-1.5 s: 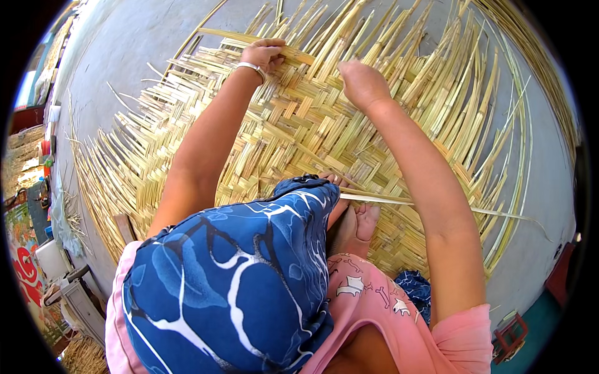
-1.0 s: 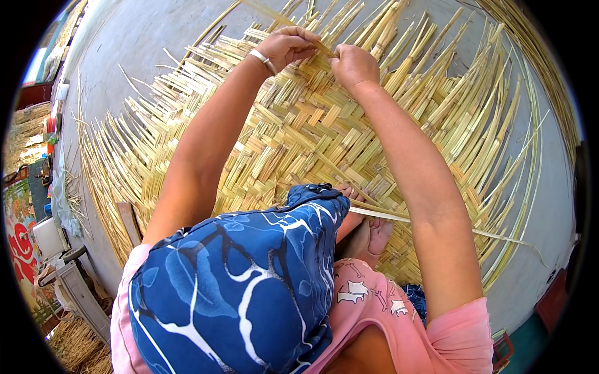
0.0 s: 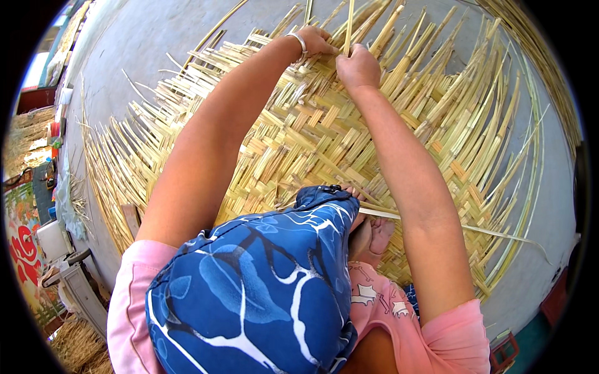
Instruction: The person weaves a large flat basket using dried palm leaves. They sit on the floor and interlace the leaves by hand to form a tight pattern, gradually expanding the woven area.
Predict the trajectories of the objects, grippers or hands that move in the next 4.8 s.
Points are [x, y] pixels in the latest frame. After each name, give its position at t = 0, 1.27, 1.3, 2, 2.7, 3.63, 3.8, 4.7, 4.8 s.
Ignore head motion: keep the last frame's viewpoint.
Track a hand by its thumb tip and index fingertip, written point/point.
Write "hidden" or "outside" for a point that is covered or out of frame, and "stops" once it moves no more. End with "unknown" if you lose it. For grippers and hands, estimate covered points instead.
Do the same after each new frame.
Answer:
flat dried palm strip: [347, 42] [324, 61] [324, 61] [320, 63] [336, 70] hidden hidden hidden hidden
long pale palm strip with tapered tip: [397, 217] [397, 217] [397, 217] [397, 217] [421, 228] [445, 175] [462, 178] [484, 192] [485, 199]
left hand: [337, 50]/[324, 50] [303, 40]/[302, 38] [302, 41]/[300, 39] [294, 49]/[290, 43] [327, 95]/[323, 78] [369, 96]/[364, 93] [394, 77]/[397, 63] [430, 109]/[429, 92] [431, 113]/[432, 100]
right hand: [344, 57]/[349, 57] [346, 70]/[341, 61] [348, 71]/[342, 62] [343, 84]/[338, 74] [427, 215]/[434, 201] [467, 216]/[471, 215] [474, 215]/[471, 216] [464, 202]/[464, 197] [466, 203]/[465, 198]

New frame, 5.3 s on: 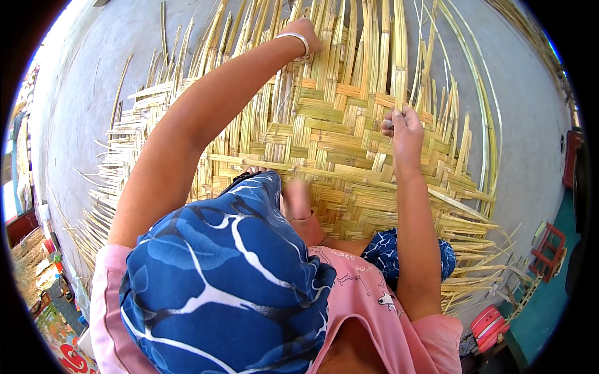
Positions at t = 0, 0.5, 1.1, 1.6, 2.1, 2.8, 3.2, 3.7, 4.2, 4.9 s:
long pale palm strip with tapered tip: [401, 89] [386, 91] [384, 82] [380, 78] [354, 38] [337, 34] [338, 33] [339, 35] [313, 30] [291, 71]
left hand: [325, 47]/[306, 39] [317, 34]/[309, 30] [326, 37]/[313, 35] [313, 35]/[306, 36] [318, 36]/[312, 33] [316, 33]/[300, 33] [318, 43]/[314, 43] [316, 1]/[333, 16] [292, 6]/[292, 8] [237, 60]/[239, 61]
right hand: [396, 109]/[390, 108] [381, 113]/[375, 114] [381, 106]/[374, 106] [376, 100]/[370, 100] [353, 50]/[349, 49] [335, 44]/[332, 45] [337, 47]/[337, 47] [340, 47]/[337, 46] [333, 52]/[330, 50] [353, 84]/[351, 83]

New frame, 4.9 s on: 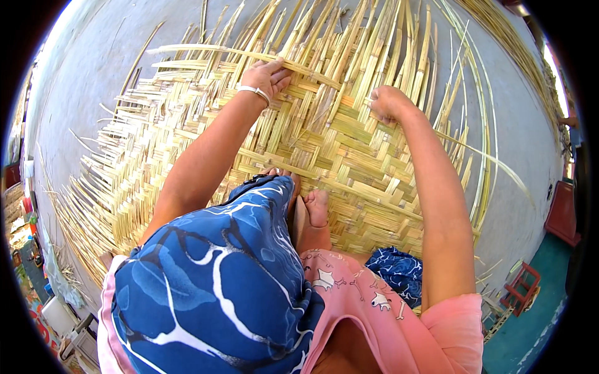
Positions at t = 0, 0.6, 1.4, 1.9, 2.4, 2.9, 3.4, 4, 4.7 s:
long pale palm strip with tapered tip: [335, 85] [336, 84] [338, 85] [333, 87] [314, 76] [317, 70] [319, 69] [323, 69] [334, 77]
left hand: [280, 58]/[280, 59] [278, 58]/[283, 61] [292, 64]/[291, 64] [285, 69]/[286, 70] [283, 63]/[291, 58] [297, 59]/[296, 52] [297, 57]/[296, 49] [322, 69]/[318, 66] [313, 51]/[312, 55]
right hand: [381, 109]/[378, 108] [371, 98]/[381, 109] [374, 99]/[382, 102] [374, 103]/[380, 103] [317, 80]/[325, 80] [318, 74]/[326, 79] [321, 75]/[328, 79] [324, 74]/[331, 79] [328, 72]/[334, 80]

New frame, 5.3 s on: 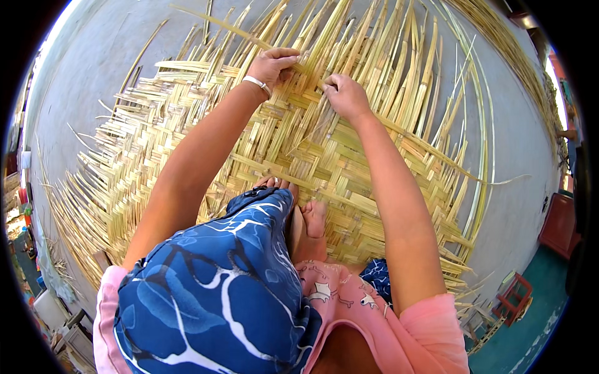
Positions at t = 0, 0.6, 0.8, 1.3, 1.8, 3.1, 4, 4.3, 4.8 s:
long pale palm strip with tapered tip: [320, 82] [308, 87] [296, 80] [279, 71] [298, 61] [284, 68] [241, 64] [237, 59] [237, 54]
left hand: [295, 56]/[297, 53] [265, 67]/[266, 61] [244, 63]/[244, 57] [239, 57]/[245, 50] [285, 55]/[273, 53] [250, 35]/[254, 36] [194, 52]/[200, 55] [205, 39]/[213, 43] [223, 52]/[222, 47]
right hand: [326, 87]/[328, 83] [331, 97]/[325, 91] [312, 87]/[308, 84] [281, 73]/[288, 76] [293, 67]/[300, 70] [286, 71]/[286, 68] [240, 63]/[246, 59] [238, 62]/[242, 64] [242, 60]/[244, 60]

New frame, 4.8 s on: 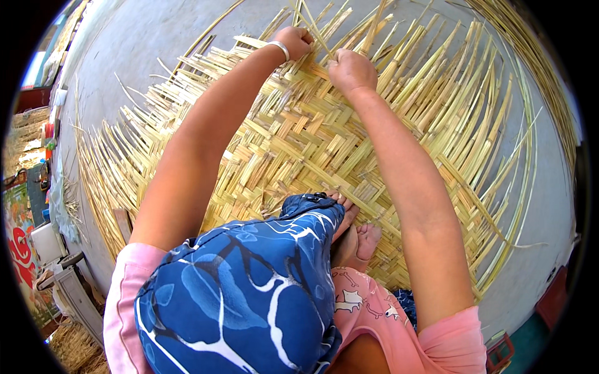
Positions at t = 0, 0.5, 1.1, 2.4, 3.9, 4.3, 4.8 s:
long pale palm strip with tapered tip: [330, 56] [332, 59] [334, 60] [339, 60] [345, 55] [332, 60] [330, 67]
thin pale palm strand: hidden hidden hidden hidden outside outside [472, 107]
left hand: [311, 47]/[310, 42] [312, 43]/[314, 39] [320, 49]/[318, 45] [329, 60]/[324, 55] [328, 44]/[325, 47] [331, 48]/[330, 49] [311, 44]/[308, 41]

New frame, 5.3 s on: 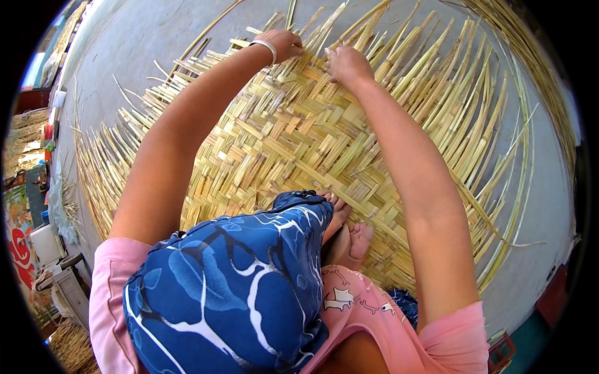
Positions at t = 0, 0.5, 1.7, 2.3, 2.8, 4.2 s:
long pale palm strip with tapered tip: [320, 64] [321, 64] [320, 73] [376, 107] [432, 149] [497, 274]
left hand: [302, 51]/[298, 46] [298, 57]/[292, 53] [296, 55]/[291, 51] [319, 91]/[320, 71] [347, 108]/[348, 94] [495, 277]/[492, 268]
right hand: [328, 50]/[330, 58] [331, 56]/[335, 64] [336, 79]/[327, 76] [379, 159]/[378, 141] [487, 216]/[485, 211] [499, 301]/[499, 288]

